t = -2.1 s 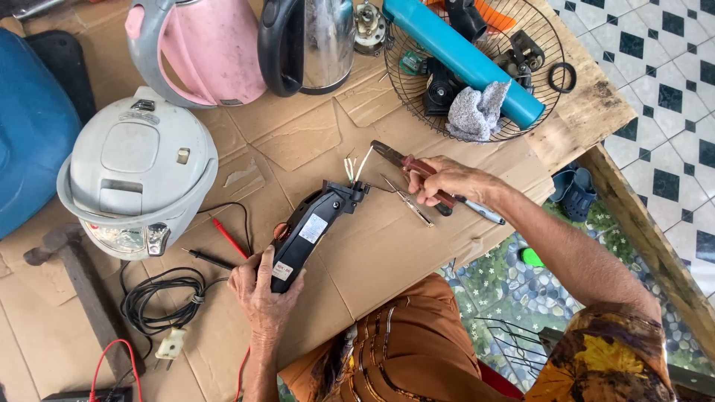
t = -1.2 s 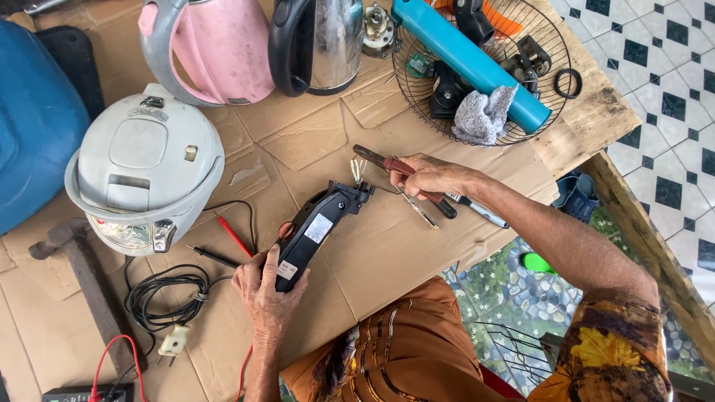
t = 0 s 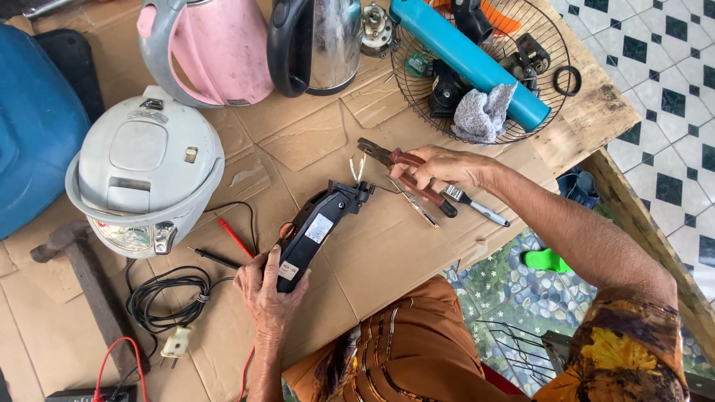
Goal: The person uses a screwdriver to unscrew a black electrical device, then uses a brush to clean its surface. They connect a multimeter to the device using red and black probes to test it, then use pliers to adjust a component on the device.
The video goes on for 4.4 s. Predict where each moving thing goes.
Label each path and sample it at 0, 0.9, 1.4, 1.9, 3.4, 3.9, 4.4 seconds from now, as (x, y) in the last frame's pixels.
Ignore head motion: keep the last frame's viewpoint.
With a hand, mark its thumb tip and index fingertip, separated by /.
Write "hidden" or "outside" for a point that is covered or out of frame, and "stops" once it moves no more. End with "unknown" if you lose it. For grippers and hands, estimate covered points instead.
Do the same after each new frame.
black electrical device with wires: (315, 232) (313, 234) (315, 234) (315, 233) (313, 226) (303, 222) (297, 222)
red-handled pliers: (401, 161) (393, 174) (384, 169) (382, 164) (360, 243) (342, 229) (377, 217)
left hand: (303, 273)/(277, 246) (302, 274)/(275, 246) (303, 273)/(277, 247) (304, 274)/(278, 247) (293, 240)/(281, 234) (287, 257)/(261, 230) (281, 250)/(259, 233)
right hand: (420, 185)/(398, 180) (416, 195)/(407, 195) (408, 191)/(395, 186) (399, 174)/(397, 181) (380, 273)/(371, 263) (362, 255)/(352, 245) (398, 235)/(395, 221)

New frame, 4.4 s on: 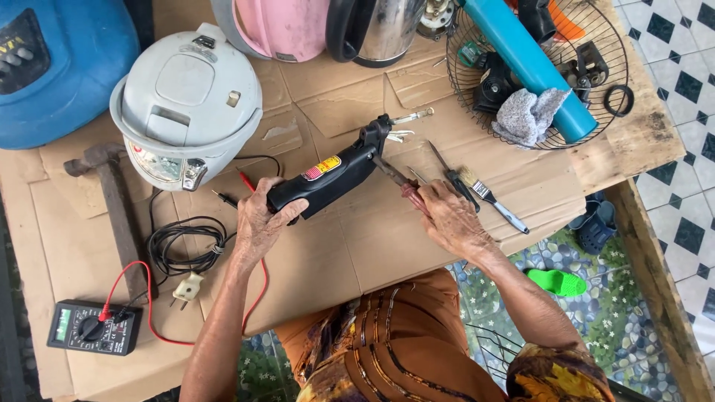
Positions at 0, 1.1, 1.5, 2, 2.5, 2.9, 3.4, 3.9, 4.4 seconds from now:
red-handled pliers: (409, 189) (501, 162) stops
clear-handled tester screwdriver: (418, 176) (418, 176) (418, 176) (418, 176) (445, 186) (429, 194) (393, 201) (402, 199) (406, 193)
left hand: (307, 203)/(288, 183) (305, 202)/(291, 192) (303, 201)/(292, 188) (323, 229)/(293, 185) (317, 239)/(291, 184) (293, 213)/(281, 188) (291, 205)/(287, 190) (289, 196)/(288, 182) (278, 188)/(285, 182)
right hand: (422, 213)/(421, 199) (495, 172)/(508, 170) (494, 198)/(502, 192) (460, 215)/(462, 208) (454, 204)/(460, 200) (457, 192)/(458, 188) (409, 206)/(414, 196) (420, 203)/(426, 195) (413, 197)/(421, 190)

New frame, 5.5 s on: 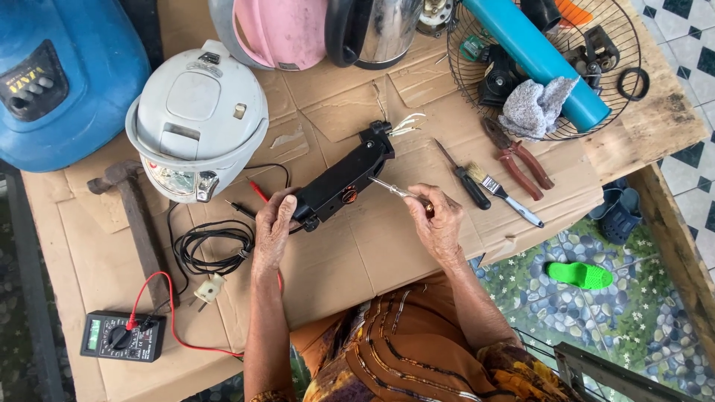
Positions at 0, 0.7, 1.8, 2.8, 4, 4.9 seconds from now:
clear-handled tester screwdriver: (400, 192) (400, 197) (406, 199) (364, 225) stops
left hand: (292, 194)/(301, 188) (294, 198)/(300, 186) (314, 208)/(306, 187) (306, 206)/(288, 188) stops
right hand: (405, 195)/(410, 191) (396, 202)/(408, 197) (422, 192)/(421, 189) (367, 232)/(366, 223) stops

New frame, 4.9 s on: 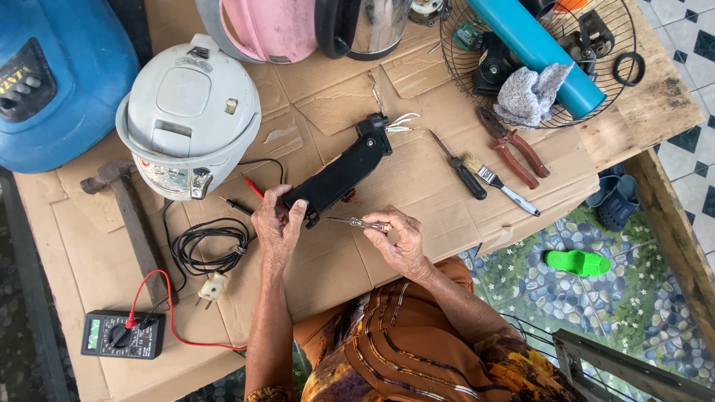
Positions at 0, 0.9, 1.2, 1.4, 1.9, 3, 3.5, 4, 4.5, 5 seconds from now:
black electrical device with wires: (338, 176) (353, 163) (358, 160) stops
clear-handled tester screwdriver: (361, 223) (372, 216) (383, 208) (382, 212) (381, 203) (373, 204) (383, 194) (401, 189) (424, 170) (413, 172)
left hand: (300, 201)/(291, 187) (324, 183)/(309, 168) (331, 181)/(315, 166) (322, 175)/(314, 166) (317, 174)/(313, 167) stops
right hand: (365, 228)/(365, 220) (374, 223)/(376, 215) (388, 215)/(390, 207) (387, 221)/(389, 215) (382, 211)/(387, 201) (388, 217)/(372, 211) (390, 205)/(383, 201) (403, 188)/(406, 184) (430, 174)/(435, 169) (414, 181)/(413, 175)

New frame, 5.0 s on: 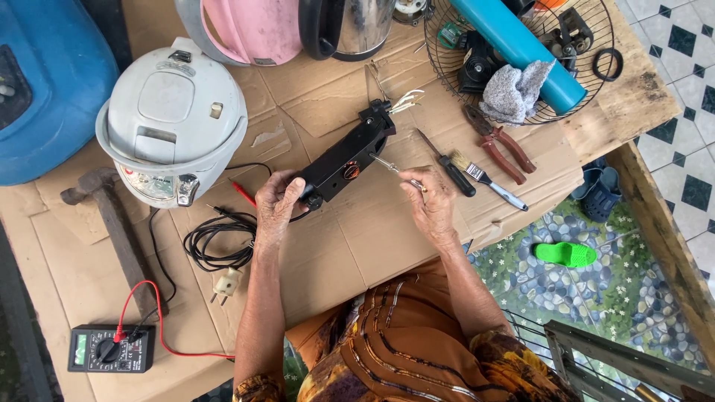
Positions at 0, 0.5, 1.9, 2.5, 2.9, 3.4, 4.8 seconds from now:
clear-handled tester screwdriver: (399, 172) (400, 171) (469, 135) stops
small paintbrush: (485, 179) (485, 179) (487, 181) (482, 171) (458, 141) (457, 112) (485, 126)
left hand: (300, 180)/(299, 173) (303, 182)/(300, 174) (307, 194)/(299, 178) (307, 187)/(298, 173) (308, 188)/(300, 174) (308, 187)/(299, 170) (321, 197)/(306, 165)
right hand: (400, 181)/(399, 176) (413, 171)/(407, 172) (494, 200)/(506, 189) (499, 196)/(502, 185) (461, 154)/(462, 145) (464, 124)/(470, 121) (492, 134)/(487, 136)

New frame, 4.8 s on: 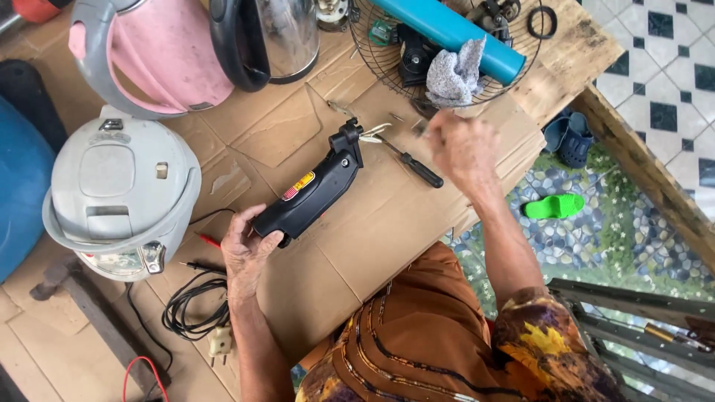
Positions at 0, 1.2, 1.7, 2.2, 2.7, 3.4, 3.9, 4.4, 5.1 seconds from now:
black electrical device with wires: (308, 194) (304, 192) (306, 195) (308, 202) (312, 208) (312, 210) (315, 209) (313, 209) (295, 204)
small paintbrush: (425, 130) (435, 150) (486, 176) (486, 156) (404, 157) (389, 177) (400, 166) (417, 191) (394, 165)
left hand: (286, 233)/(265, 206) (278, 229)/(257, 205) (268, 227)/(260, 208) (281, 238)/(251, 206) (288, 244)/(249, 219) (293, 252)/(257, 227) (297, 250)/(262, 225) (294, 250)/(258, 226) (284, 247)/(258, 231)
right hand: (438, 131)/(434, 135) (451, 148)/(450, 148) (499, 176)/(502, 174) (503, 165)/(513, 157) (415, 160)/(418, 156) (405, 175)/(408, 171) (422, 167)/(420, 160) (429, 189)/(435, 186) (417, 173)/(417, 167)

